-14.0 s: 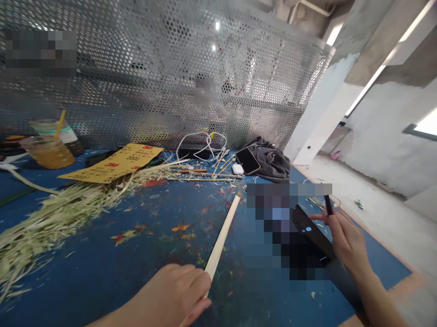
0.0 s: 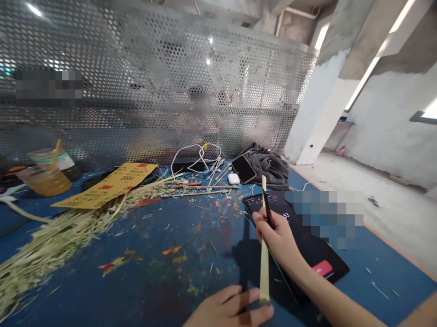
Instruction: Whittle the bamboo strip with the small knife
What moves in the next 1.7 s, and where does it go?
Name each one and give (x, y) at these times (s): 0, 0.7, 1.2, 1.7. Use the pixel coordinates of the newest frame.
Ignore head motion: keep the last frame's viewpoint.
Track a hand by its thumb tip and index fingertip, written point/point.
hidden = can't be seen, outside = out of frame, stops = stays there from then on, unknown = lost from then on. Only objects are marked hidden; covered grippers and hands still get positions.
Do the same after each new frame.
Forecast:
flat bamboo strip: (265, 241) (242, 253) (240, 250) (237, 255)
small knife with pink handle: (268, 210) (231, 290) (226, 281) (223, 278)
right hand: (251, 215)/(260, 234) (230, 285)/(244, 293) (228, 274)/(244, 285) (227, 276)/(239, 286)

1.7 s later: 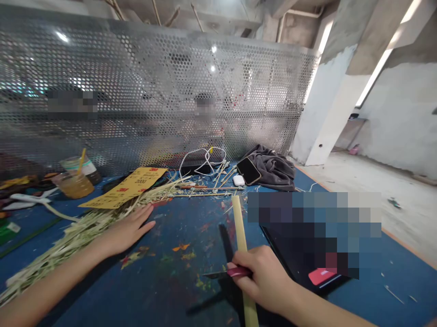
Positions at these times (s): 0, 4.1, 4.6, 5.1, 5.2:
flat bamboo strip: (242, 252) hidden (252, 263) (238, 269) (236, 269)
small knife with pink handle: (229, 272) hidden (252, 303) (240, 260) (239, 251)
left hand: (155, 222)/(154, 209) outside outside outside/(202, 314) (219, 308)/(228, 295)

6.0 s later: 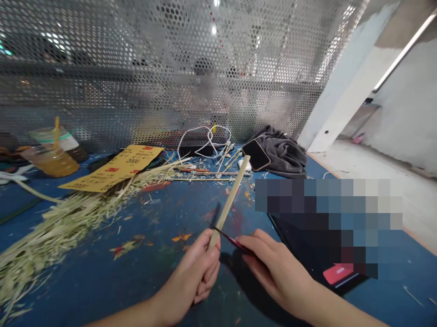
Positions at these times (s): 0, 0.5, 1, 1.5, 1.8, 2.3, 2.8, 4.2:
flat bamboo strip: (225, 211) (235, 214) (237, 218) (240, 223) (239, 223) (239, 224) (237, 228) (243, 234)
small knife with pink handle: (234, 242) (237, 234) (227, 251) (249, 221) (240, 232) (242, 227) (250, 218) (302, 174)
left hand: (221, 244)/(217, 256) (224, 251)/(225, 259) (228, 251)/(229, 264) (229, 262)/(225, 275) (229, 259)/(226, 273) (224, 266)/(231, 272) (227, 270)/(229, 283) (226, 259)/(230, 276)
right hand: (248, 258)/(231, 246) (247, 253)/(236, 253) (248, 258)/(235, 246) (263, 236)/(250, 224) (264, 235)/(249, 226) (265, 232)/(250, 220) (272, 221)/(259, 208) (299, 188)/(294, 185)

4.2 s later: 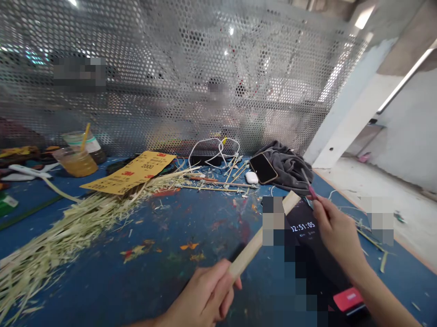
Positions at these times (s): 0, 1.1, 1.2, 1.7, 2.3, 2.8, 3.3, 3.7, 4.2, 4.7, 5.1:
flat bamboo strip: (254, 246) (211, 232) (215, 233) (217, 233) (210, 248) (209, 251) (211, 250) (210, 248) stops
small knife with pink handle: (311, 191) (276, 225) (273, 225) (254, 256) (226, 296) (224, 275) (227, 281) (226, 322) (224, 298) (226, 302) (221, 318)
left hand: (238, 269)/(239, 290) (209, 232)/(217, 259) (211, 233)/(221, 253) (224, 236)/(228, 233) (220, 238)/(211, 231) (218, 243)/(214, 230) stops
right hand: (309, 204)/(302, 201) (275, 226)/(273, 241) (272, 229)/(270, 243) (258, 266)/(271, 280) (234, 293)/(241, 302) (232, 290)/(234, 297) (235, 287)/(244, 297) (238, 325)/(238, 325) (238, 311)/(239, 311) (239, 312)/(237, 310) (239, 319)/(231, 314)

